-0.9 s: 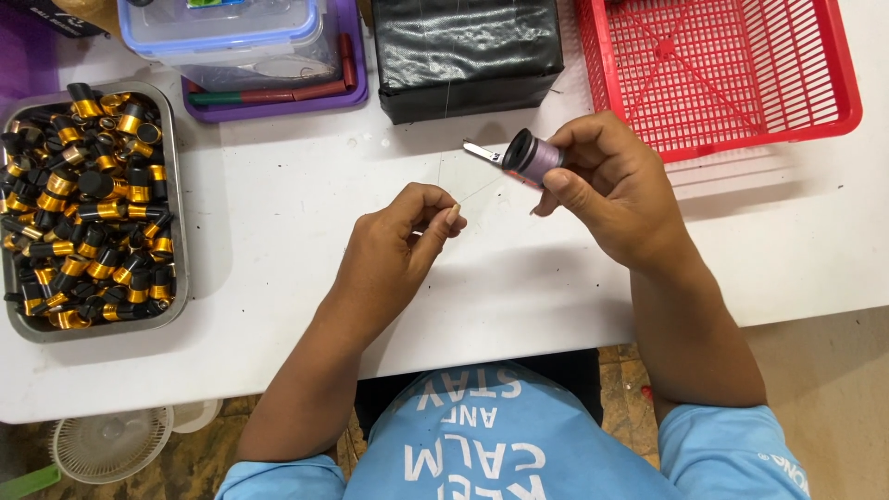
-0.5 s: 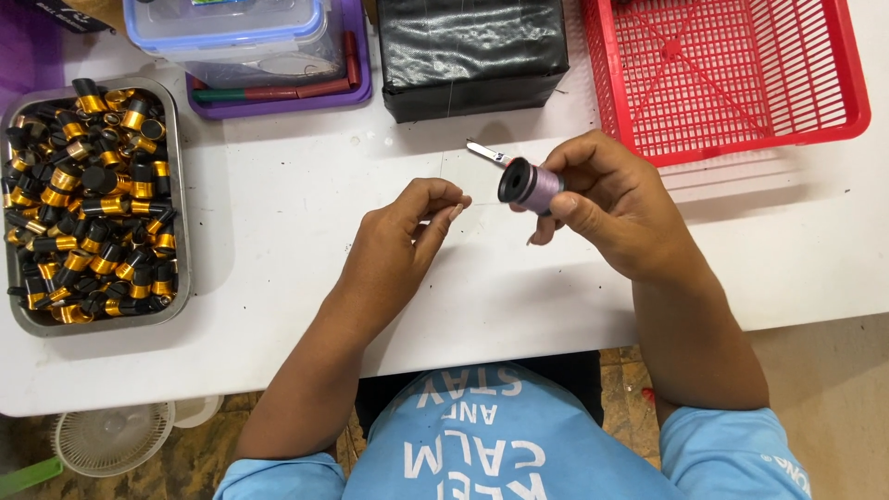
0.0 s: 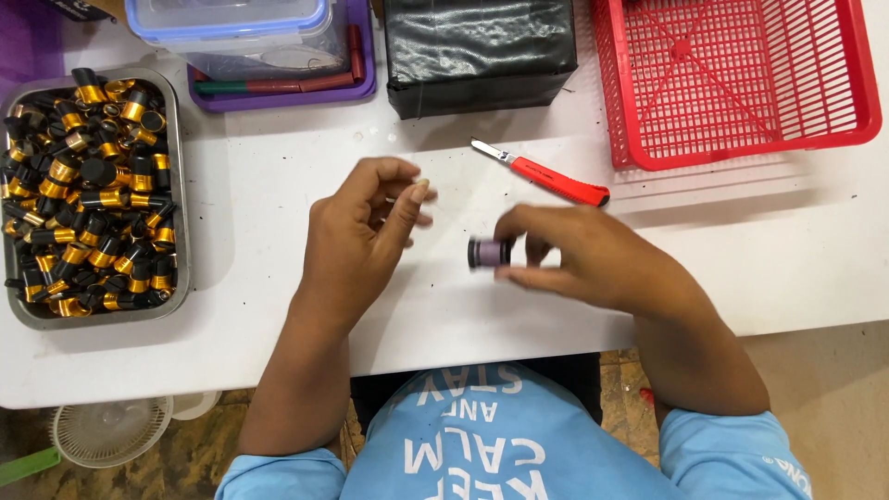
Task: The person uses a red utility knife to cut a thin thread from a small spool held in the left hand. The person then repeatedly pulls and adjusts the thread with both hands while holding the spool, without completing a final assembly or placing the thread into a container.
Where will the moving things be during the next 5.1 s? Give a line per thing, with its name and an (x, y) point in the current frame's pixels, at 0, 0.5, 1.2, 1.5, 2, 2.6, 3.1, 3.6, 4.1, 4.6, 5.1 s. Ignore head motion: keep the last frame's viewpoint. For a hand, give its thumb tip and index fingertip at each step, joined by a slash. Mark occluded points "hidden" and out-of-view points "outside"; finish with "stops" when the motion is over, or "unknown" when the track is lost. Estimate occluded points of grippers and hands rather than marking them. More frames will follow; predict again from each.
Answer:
black spool of purple thread: (489, 254) (526, 166) (534, 175) (515, 310) (524, 173) (551, 144) (536, 175) (499, 304) (523, 172) (536, 152) (531, 183)
left hand: (421, 188)/(415, 178) (445, 221)/(450, 225) (461, 218)/(466, 214) (432, 193)/(443, 167) (430, 206)/(436, 207) (458, 215)/(461, 218) (461, 210)/(465, 204) (437, 184)/(433, 157) (446, 214)/(447, 216) (460, 212)/(460, 213) (461, 212)/(465, 205)
right hand: (506, 276)/(498, 239) (532, 193)/(545, 156) (553, 195)/(551, 163) (542, 320)/(513, 281) (530, 202)/(543, 164) (555, 169)/(579, 139) (560, 187)/(550, 162) (520, 314)/(502, 283) (527, 200)/(541, 164) (545, 175)/(563, 143) (556, 198)/(546, 166)

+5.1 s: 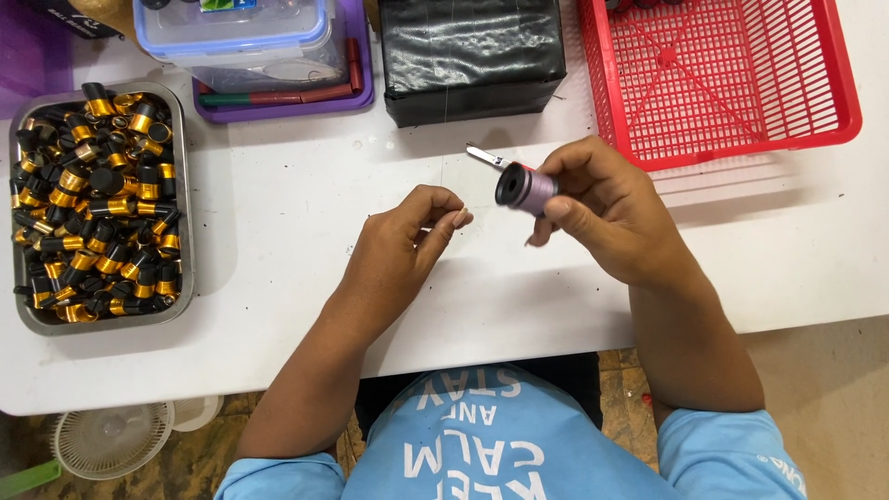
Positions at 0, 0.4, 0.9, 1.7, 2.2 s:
black spool of purple thread: (525, 189) (522, 314) (505, 198) (545, 141) (520, 232)
left hand: (458, 218)/(462, 211) (422, 193)/(430, 167) (411, 194)/(415, 195) (447, 210)/(449, 211) (454, 211)/(458, 205)
right hand: (549, 202)/(539, 173) (551, 316)/(517, 285) (518, 225)/(519, 188) (549, 167)/(567, 138) (548, 242)/(528, 205)

